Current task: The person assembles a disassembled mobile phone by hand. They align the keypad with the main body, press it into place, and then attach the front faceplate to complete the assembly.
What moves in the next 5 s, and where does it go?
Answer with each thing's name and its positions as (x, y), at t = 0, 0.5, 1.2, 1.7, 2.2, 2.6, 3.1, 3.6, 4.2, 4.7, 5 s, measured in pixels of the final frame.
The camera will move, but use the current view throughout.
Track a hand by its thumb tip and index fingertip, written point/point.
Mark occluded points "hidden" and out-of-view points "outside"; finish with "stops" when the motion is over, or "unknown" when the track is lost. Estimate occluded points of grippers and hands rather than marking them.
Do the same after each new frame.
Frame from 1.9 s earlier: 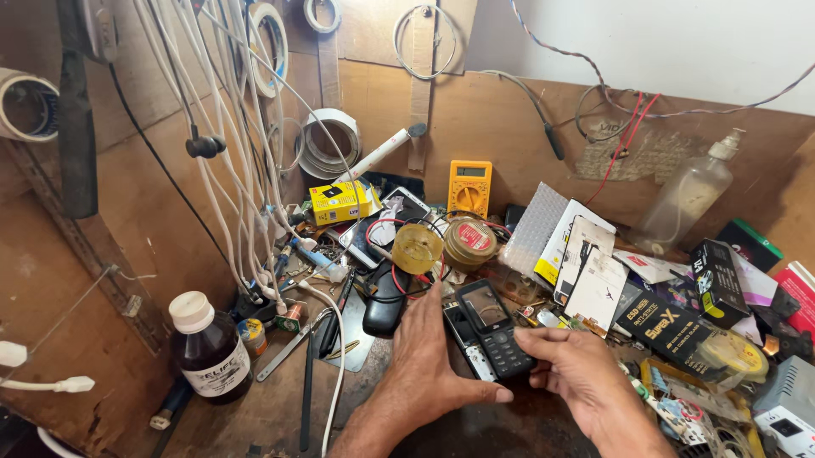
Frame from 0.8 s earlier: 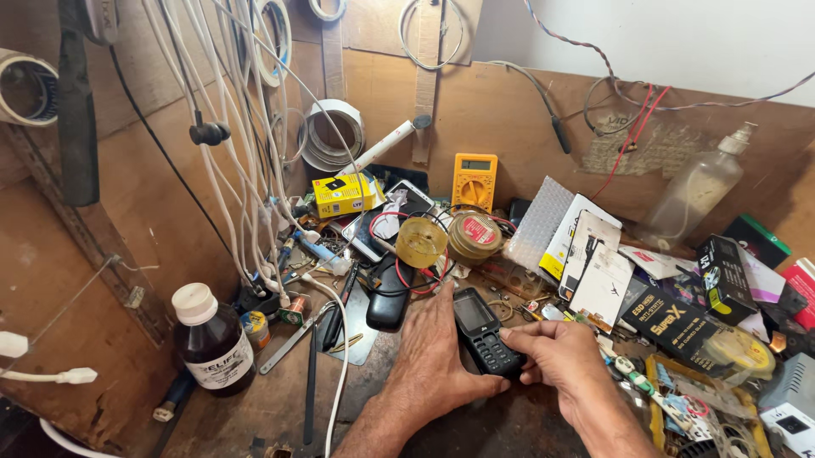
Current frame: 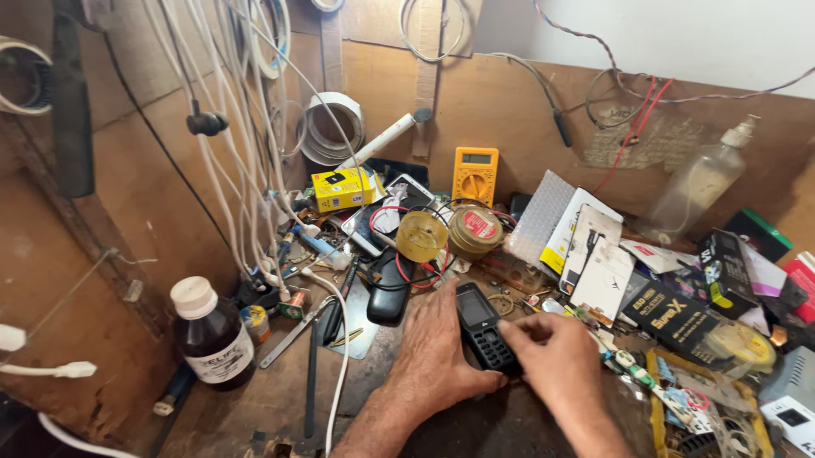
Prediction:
black phone faceplate with keypad: (483, 328) (489, 325) (483, 327) (482, 331) (492, 346) (489, 348) (487, 344) (480, 321) (481, 312) (488, 322) (489, 320)
left hand: (499, 385)/(446, 278) (491, 390)/(456, 276) (448, 316)/(445, 289) (456, 301)/(457, 300) (472, 308)/(473, 304) (470, 306)/(471, 301) (471, 297)/(470, 293) (470, 307)/(471, 310) (472, 329)/(473, 317) (477, 342)/(480, 328) (476, 341)/(477, 330)
right hand: (503, 327)/(515, 332) (475, 349)/(502, 327) (479, 355)/(502, 335) (471, 361)/(503, 335) (499, 298)/(491, 306) (494, 300)/(493, 308) (495, 293)/(491, 299) (497, 324)/(489, 328) (508, 342)/(497, 342) (514, 331)/(504, 338) (516, 328)/(505, 333)

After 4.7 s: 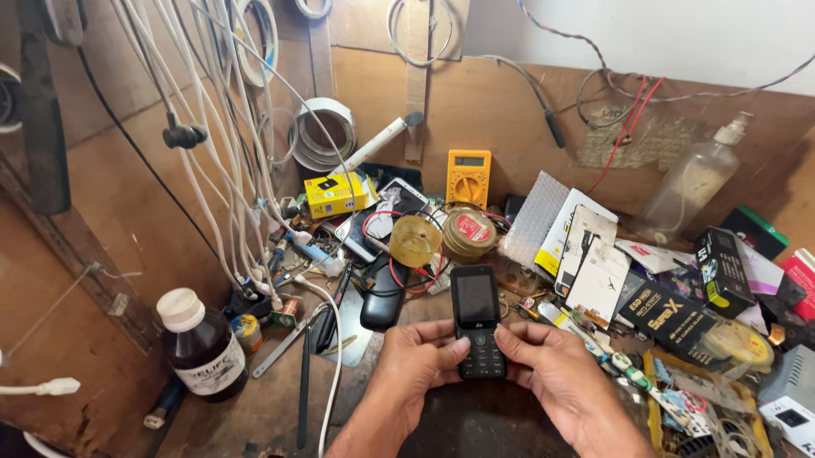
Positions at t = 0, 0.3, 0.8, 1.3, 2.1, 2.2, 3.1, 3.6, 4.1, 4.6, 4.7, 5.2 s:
black phone faceplate with keypad: (478, 322) (479, 319) (477, 316) (477, 321) (484, 290) (482, 286) (494, 318) (472, 317) (491, 310) (507, 292) (510, 305) (491, 321)
black phone main body: hidden hidden hidden (479, 340) (477, 316) (475, 319) (492, 330) (472, 333) (483, 326) (501, 305) (503, 318) (489, 332)
left hand: (466, 342)/(470, 328) (465, 341)/(467, 330) (463, 342)/(466, 333) (459, 320)/(466, 320) (479, 296)/(480, 281) (477, 295)/(480, 275) (472, 319)/(473, 317) (443, 325)/(446, 308) (455, 317)/(451, 297) (484, 299)/(491, 277) (483, 313)/(499, 295) (455, 322)/(468, 316)
right hand: (504, 330)/(495, 338) (506, 327)/(496, 332) (501, 333)/(494, 333) (492, 358)/(486, 325) (495, 302)/(493, 285) (493, 307)/(499, 285) (505, 328)/(506, 317) (503, 330)/(505, 317) (489, 327)/(501, 306) (507, 311)/(518, 294) (505, 324)/(509, 301) (502, 330)/(508, 311)

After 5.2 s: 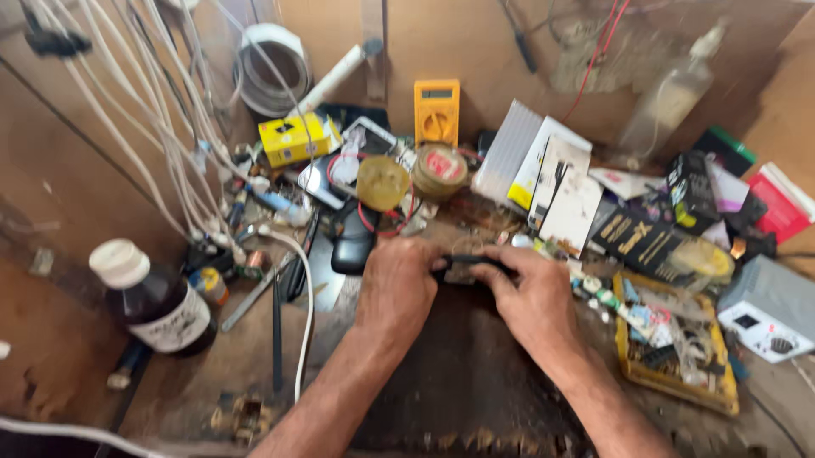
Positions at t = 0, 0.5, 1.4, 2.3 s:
black phone faceplate with keypad: (466, 260) (449, 260) hidden hidden
left hand: (430, 263)/(443, 256) (428, 268)/(434, 248) (420, 292)/(431, 245) (435, 272)/(420, 243)
right hand: (477, 267)/(484, 248) (467, 278)/(468, 250) (480, 296)/(486, 246) (483, 285)/(493, 253)

